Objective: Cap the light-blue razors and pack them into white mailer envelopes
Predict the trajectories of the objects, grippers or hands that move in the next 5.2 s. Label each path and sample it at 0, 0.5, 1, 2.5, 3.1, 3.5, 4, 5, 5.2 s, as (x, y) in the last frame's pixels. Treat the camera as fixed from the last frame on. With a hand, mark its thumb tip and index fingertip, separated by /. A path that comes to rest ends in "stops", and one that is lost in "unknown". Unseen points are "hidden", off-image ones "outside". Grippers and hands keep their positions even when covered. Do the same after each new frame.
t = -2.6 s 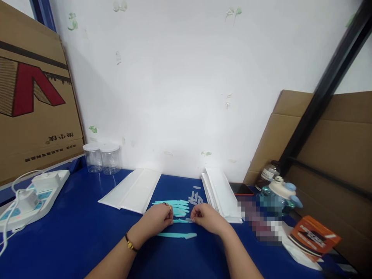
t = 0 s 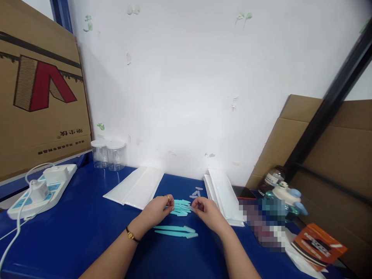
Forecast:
light-blue razor: (178, 208) (180, 211) (175, 224) hidden hidden hidden hidden hidden hidden
light-blue razor: hidden hidden (175, 213) (179, 224) (175, 224) (175, 224) (175, 224) hidden hidden
light-blue razor: hidden hidden hidden hidden (176, 213) (179, 203) (179, 203) (175, 217) (175, 217)
clear razor cap: (191, 208) (187, 212) (187, 223) hidden hidden hidden hidden hidden hidden
clear razor cap: hidden hidden hidden hidden (199, 209) (193, 203) (192, 202) hidden hidden
left hand: (172, 208)/(172, 208) (174, 212)/(174, 213) (170, 213)/(173, 210) (173, 218)/(174, 222) (170, 212)/(170, 212) (172, 205)/(172, 205) (173, 206)/(172, 205) (169, 211)/(172, 210) (168, 211)/(170, 213)
right hand: (197, 210)/(194, 209) (192, 216)/(188, 214) (210, 205)/(204, 205) (201, 203)/(194, 201) (203, 210)/(200, 209) (195, 202)/(197, 201) (194, 201)/(196, 200) (205, 205)/(199, 204) (204, 210)/(197, 207)

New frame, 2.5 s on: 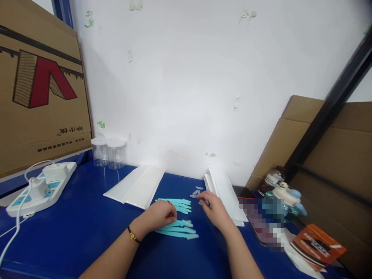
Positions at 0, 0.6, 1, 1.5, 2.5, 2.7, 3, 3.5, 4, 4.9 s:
light-blue razor: hidden (177, 213) (179, 203) (181, 203) (177, 216) (177, 216) (177, 216) (177, 216) (177, 216) hidden
clear razor cap: hidden (199, 208) (194, 202) (193, 202) hidden hidden hidden hidden hidden hidden
clear razor cap: hidden hidden hidden hidden hidden (198, 206) (195, 204) (194, 205) (192, 204) (191, 217)
left hand: (174, 217)/(175, 221) (171, 211)/(170, 211) (173, 205)/(173, 204) (174, 205)/(173, 204) (169, 210)/(172, 209) (169, 210)/(170, 212) (171, 206)/(171, 208) (171, 203)/(170, 204) (170, 203)/(170, 204) (171, 212)/(171, 214)
right hand: (202, 202)/(195, 200) (204, 210)/(201, 208) (196, 201)/(198, 200) (195, 201)/(197, 199) (206, 205)/(200, 204) (204, 209)/(198, 206) (199, 205)/(200, 204) (196, 204)/(200, 203) (195, 204)/(199, 203) (198, 203)/(195, 202)

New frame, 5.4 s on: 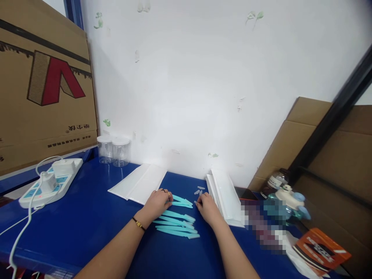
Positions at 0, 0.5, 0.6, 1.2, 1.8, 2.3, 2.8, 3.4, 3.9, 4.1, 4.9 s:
light-blue razor: (178, 204) (179, 202) (179, 202) (181, 214) (179, 216) hidden hidden hidden hidden hidden hidden
light-blue razor: hidden hidden hidden hidden hidden hidden hidden (177, 199) (176, 197) (178, 191) (179, 191)
clear razor cap: (196, 202) (194, 203) (193, 204) (192, 218) hidden hidden hidden hidden hidden hidden hidden
clear razor cap: hidden hidden hidden (201, 193) (199, 195) (198, 200) (191, 209) (197, 213) stops
left hand: (170, 203)/(172, 202) (170, 202)/(171, 201) (171, 202)/(171, 201) (174, 211)/(174, 212) (169, 205)/(170, 205) (169, 204)/(170, 207) (169, 205)/(172, 208) (169, 198)/(170, 196) (169, 195)/(169, 196) (171, 191)/(170, 193) (172, 192)/(170, 193)
right hand: (199, 202)/(198, 204) (198, 204)/(197, 205) (198, 204)/(196, 205) (198, 202)/(195, 204) (202, 197)/(200, 196) (202, 202)/(200, 203) (194, 210)/(192, 211) (194, 190)/(194, 191) (201, 191)/(201, 191) (204, 187)/(203, 187) (202, 187)/(202, 186)

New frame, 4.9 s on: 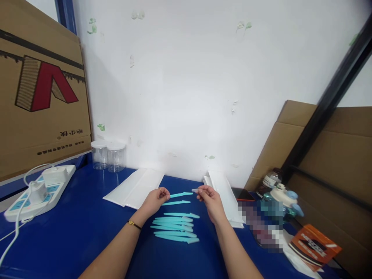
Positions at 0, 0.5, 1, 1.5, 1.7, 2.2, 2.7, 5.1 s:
light-blue razor: (177, 195) (177, 195) (178, 198) (177, 212) (177, 212) (177, 212) (177, 212) hidden
clear razor cap: (195, 191) (196, 192) (190, 196) hidden hidden hidden hidden hidden
clear razor cap: hidden hidden hidden (197, 191) (194, 194) (193, 208) (189, 207) hidden
left hand: (170, 196)/(168, 198) (170, 196)/(168, 197) (171, 199)/(170, 201) (168, 203)/(169, 200) (167, 204)/(168, 204) (167, 204)/(168, 204) (172, 203)/(171, 200) (187, 187)/(180, 182)
right hand: (200, 190)/(199, 189) (201, 190)/(200, 190) (194, 194)/(193, 194) (198, 192)/(194, 192) (196, 194)/(195, 195) (196, 209)/(194, 209) (191, 205)/(188, 206) (202, 183)/(199, 170)

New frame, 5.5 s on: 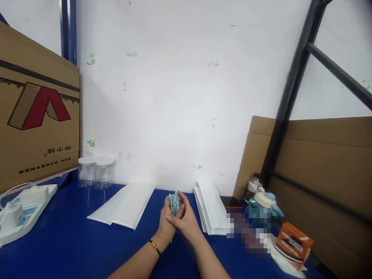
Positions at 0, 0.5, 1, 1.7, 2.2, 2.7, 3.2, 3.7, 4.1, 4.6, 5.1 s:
bunch of light-blue razors: (174, 205) (185, 212) (189, 211) (194, 210) (199, 199) (192, 197) (196, 174) (179, 183) hidden hidden hidden
white mailer envelope: (134, 205) (134, 205) (134, 205) (151, 214) (162, 227) (165, 236) (166, 235) (159, 238) (155, 237) (158, 233) (164, 242)
left hand: (182, 205)/(178, 200) (192, 233)/(194, 214) (147, 211)/(132, 192) (156, 221)/(156, 202) (164, 221)/(177, 211) (174, 220)/(188, 218) (169, 228)/(183, 212) (160, 230)/(177, 209) (151, 226)/(173, 206) (164, 190)/(169, 190) (168, 193)/(173, 198)
right hand: (170, 215)/(177, 193) (175, 213)/(178, 206) unknown

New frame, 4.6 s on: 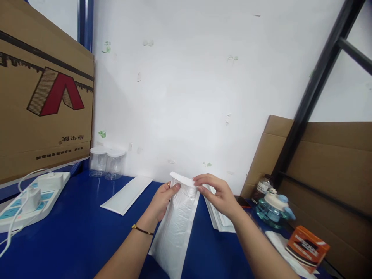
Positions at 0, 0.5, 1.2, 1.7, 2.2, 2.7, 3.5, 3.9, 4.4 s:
white mailer envelope: (176, 226) (182, 235) (182, 209) (188, 210) (192, 209) (201, 203) (202, 204) (200, 203) (204, 201)
stack of white mailer envelopes: (220, 213) (220, 213) (220, 213) (220, 213) (223, 204) (225, 203) (223, 205) (221, 204) (228, 205)
left hand: (181, 184)/(185, 185) (185, 187)/(190, 193) (168, 178)/(169, 181) (182, 192)/(180, 191) (188, 198)/(184, 190) (199, 198)/(194, 188) (200, 197)/(194, 190) (206, 201)/(197, 189) (158, 188)/(142, 176)
right hand: (202, 186)/(195, 185) (191, 186)/(191, 198) (194, 200)/(199, 182) (193, 209)/(191, 202) (228, 200)/(229, 198) (226, 202)/(228, 202) (224, 200)/(227, 195) (220, 206)/(224, 196) (196, 218)/(196, 198)

